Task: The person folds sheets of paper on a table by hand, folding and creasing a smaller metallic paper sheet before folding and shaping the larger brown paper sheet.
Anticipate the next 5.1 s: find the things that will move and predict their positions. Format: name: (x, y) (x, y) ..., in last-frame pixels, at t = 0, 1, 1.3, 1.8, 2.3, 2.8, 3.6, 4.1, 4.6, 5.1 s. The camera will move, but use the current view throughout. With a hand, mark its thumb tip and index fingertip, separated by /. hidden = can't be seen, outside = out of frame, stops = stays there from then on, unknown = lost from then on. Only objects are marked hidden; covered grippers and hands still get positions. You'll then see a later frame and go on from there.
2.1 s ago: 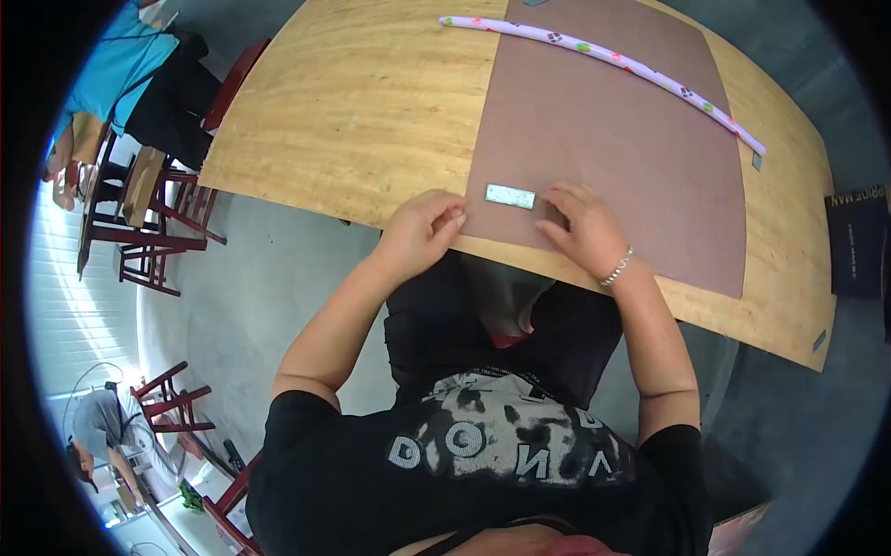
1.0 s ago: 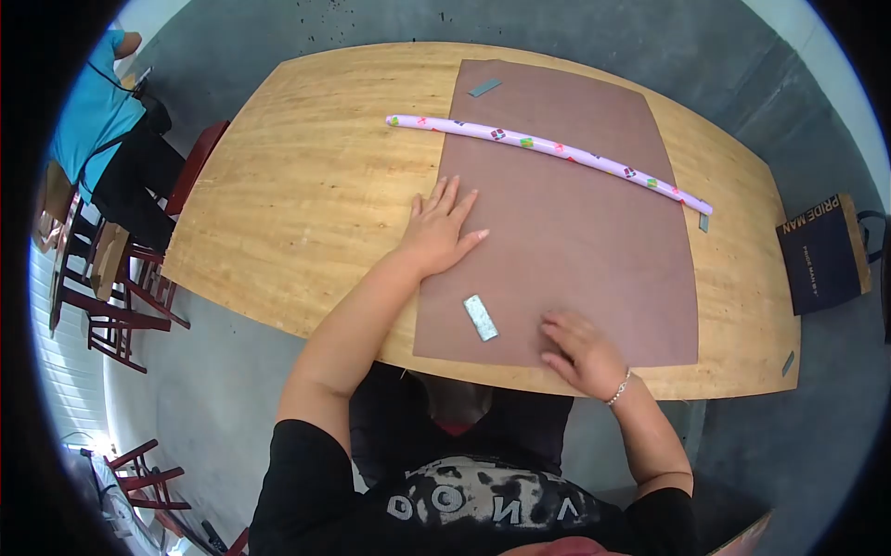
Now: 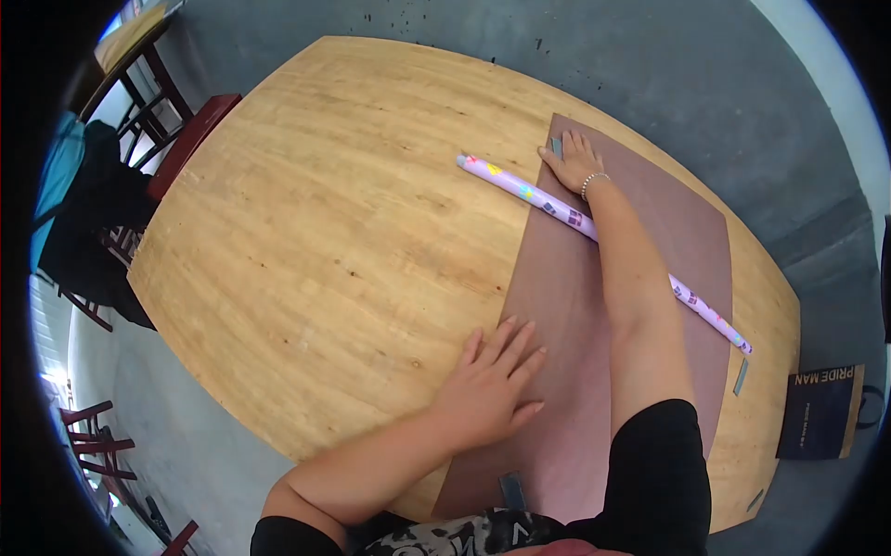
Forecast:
small metal plate: (512, 493) (512, 493) (512, 493) (512, 493) (512, 493) (512, 493) (690, 448) (730, 445) stops
small metal plate: (557, 146) (546, 148) (562, 163) (757, 322) (744, 367) (759, 389) stops
left hand: (537, 405)/(540, 351) (537, 406)/(542, 353) (536, 405)/(543, 352) (535, 402)/(548, 353) (527, 384)/(535, 348) (532, 384)/(539, 349) (524, 376)/(528, 352) (525, 378)/(531, 356) stops
right hand: (540, 150)/(564, 132) (542, 162)/(560, 161) (573, 181)/(586, 183) (749, 333)/(751, 341) (736, 377)/(739, 386) (680, 429)/(684, 418) (682, 471)/(686, 471) (679, 476)/(693, 464) (651, 510)/(662, 496) (574, 532)/(599, 511)

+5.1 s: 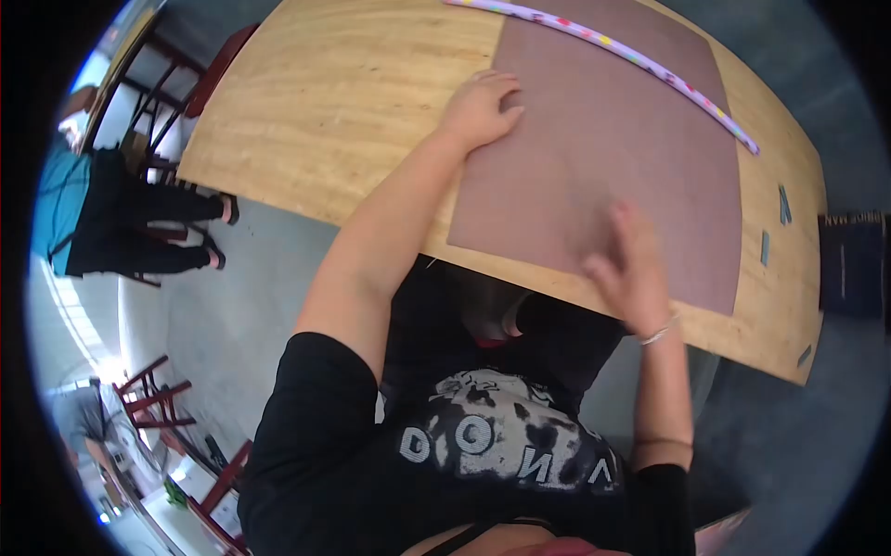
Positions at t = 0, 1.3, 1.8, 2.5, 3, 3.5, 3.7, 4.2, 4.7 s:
brown paper sheet with gold underside: (613, 139) (613, 139) (613, 139) (613, 139) (613, 137) (621, 119) (630, 117) (622, 128) (618, 134)
left hand: (517, 108)/(515, 84) (520, 116)/(517, 91) (517, 114)/(510, 107) (516, 108)/(514, 88) (513, 107)/(508, 91) (501, 99)/(512, 83) (491, 121)/(520, 105) (514, 157)/(515, 153) (516, 154)/(522, 149)
right hand: (598, 256)/(614, 213) (578, 275)/(586, 246) (575, 273)/(585, 244) (525, 239)/(535, 217) (534, 220)/(536, 217) (550, 213)/(546, 211) (557, 209)/(555, 205) (569, 183)/(562, 184) (589, 202)/(583, 201)

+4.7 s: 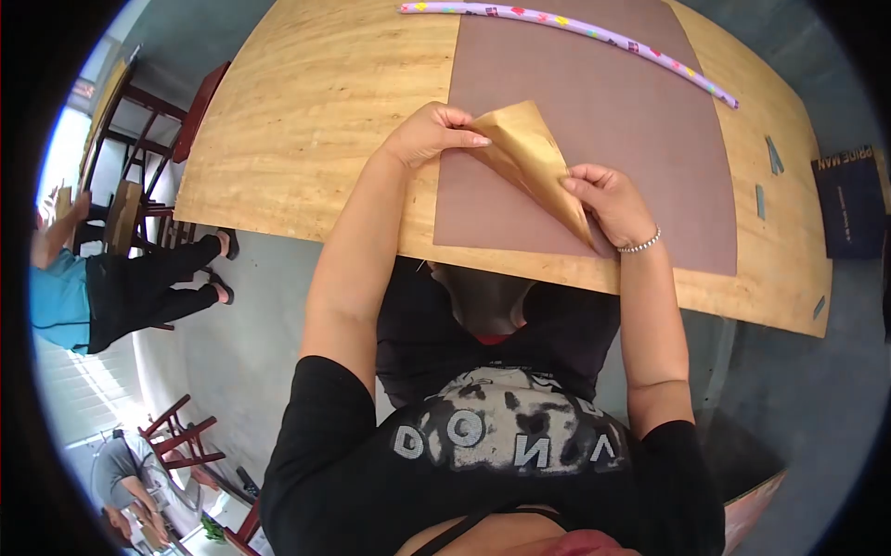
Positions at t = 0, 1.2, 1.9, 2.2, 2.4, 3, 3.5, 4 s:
brown paper sheet with gold underside: (592, 111) (599, 113) (594, 110) (595, 110) (595, 108) (588, 110) (591, 106) (590, 93)
left hand: (484, 146)/(490, 141) (478, 143)/(483, 134) (477, 144)/(483, 135) (477, 145)/(483, 137) (477, 147)/(484, 137) (479, 146)/(482, 137) (480, 159)/(490, 145) (476, 176)/(483, 163)
right hand: (564, 180)/(558, 180) (565, 187)/(558, 180) (563, 187)/(558, 186) (558, 191)/(556, 186) (559, 190)/(559, 189) (549, 198)/(552, 198) (545, 246)/(558, 182) (627, 246)/(620, 217)

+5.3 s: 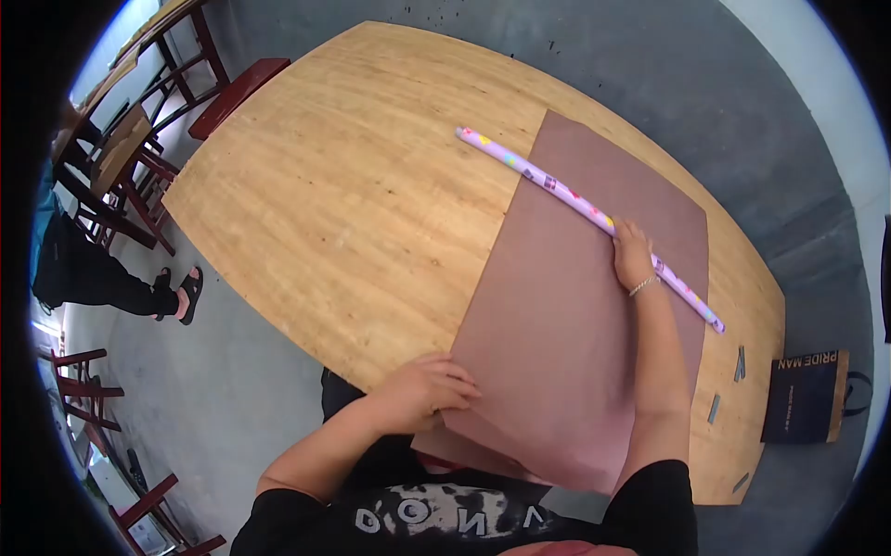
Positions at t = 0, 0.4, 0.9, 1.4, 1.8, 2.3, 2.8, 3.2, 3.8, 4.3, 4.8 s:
lilac patterned wrapping paper roll: (610, 225) (565, 143) (554, 131) (425, 160) (421, 174) stops
brown paper sheet with gold underside: (585, 299) (580, 267) (575, 264) (559, 297) (556, 286) (565, 269) (561, 264) (560, 262) (558, 264) (561, 263) (592, 284)
right hand: (617, 243)/(616, 218) (565, 153)/(557, 136) (559, 137)/(551, 126) (439, 161)/(425, 154) (501, 140)/(502, 129) (545, 136)/(558, 138) (550, 135)/(557, 139) (553, 133)/(558, 137) (548, 133)/(555, 136) (535, 138)/(555, 123) (623, 188)/(640, 180)

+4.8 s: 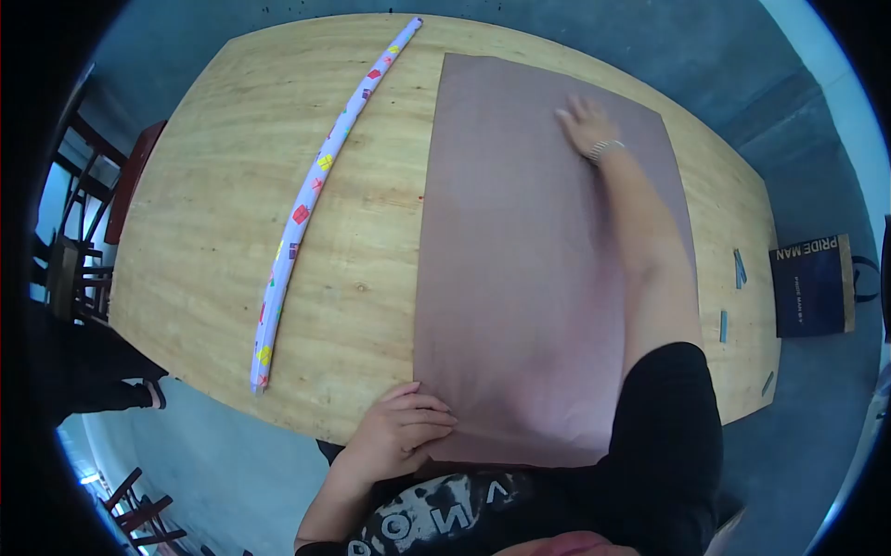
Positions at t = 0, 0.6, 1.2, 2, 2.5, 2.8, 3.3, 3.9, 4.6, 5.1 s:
brown paper sheet with gold underside: (550, 250) (558, 305) (508, 332) (556, 379) (594, 330) (607, 345) (600, 366) (606, 391) (602, 366) (607, 408)
left hand: (430, 442)/(447, 431) (438, 437)/(443, 435) (450, 423)/(434, 407) (446, 439)/(446, 423) (447, 434)/(449, 423) (436, 449)/(442, 440) (412, 466)/(422, 460) (421, 468)/(430, 456) (416, 476)/(423, 466) (412, 544)/(410, 531)
right hand: (558, 113)/(575, 99) (631, 287)/(637, 251) (526, 215)/(517, 185) (633, 456)/(634, 424) (683, 421)/(686, 412) (706, 416)/(709, 412) (688, 441)/(692, 433) (677, 442)/(688, 429) (684, 421)/(685, 410) (710, 437)/(711, 430)

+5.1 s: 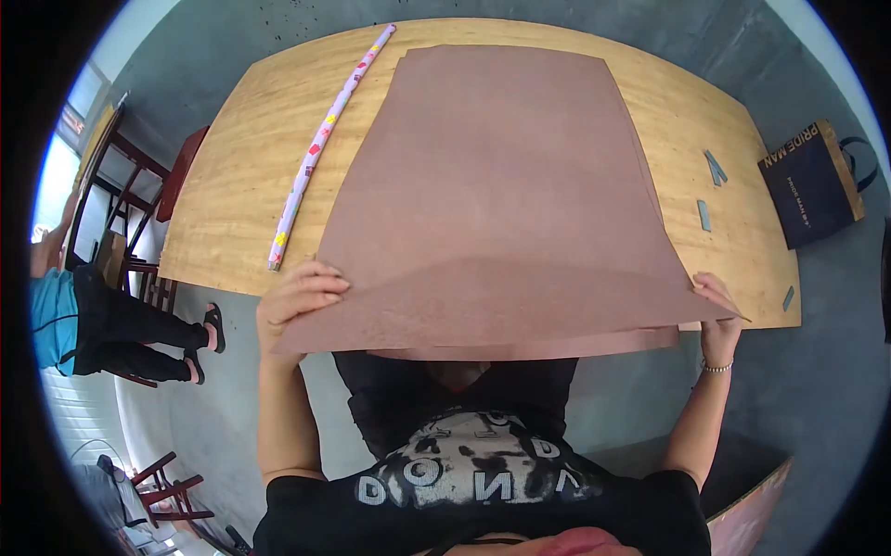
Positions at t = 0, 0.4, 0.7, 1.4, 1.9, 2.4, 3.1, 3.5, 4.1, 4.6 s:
brown paper sheet with gold underside: (501, 195) (500, 234) (501, 254) (492, 255) (520, 256) (555, 285) (562, 187) (550, 175) (539, 199) (534, 225)
left hand: (335, 315)/(337, 303) (350, 370)/(352, 370) (343, 393)/(348, 385) (352, 427)/(371, 393) (450, 300)/(476, 285) (450, 273)/(478, 288) (423, 289)/(442, 248) (492, 257)/(497, 238) (416, 229)/(422, 235) (411, 262)/(414, 269)
right hand: (697, 303)/(695, 293) (697, 342)/(693, 336) (726, 345)/(711, 346) (727, 339)/(720, 343) (729, 339)/(724, 339) (731, 109)/(721, 99) (663, 102)/(663, 109) (663, 112)/(672, 123) (668, 162)/(672, 169) (682, 202)/(689, 209)

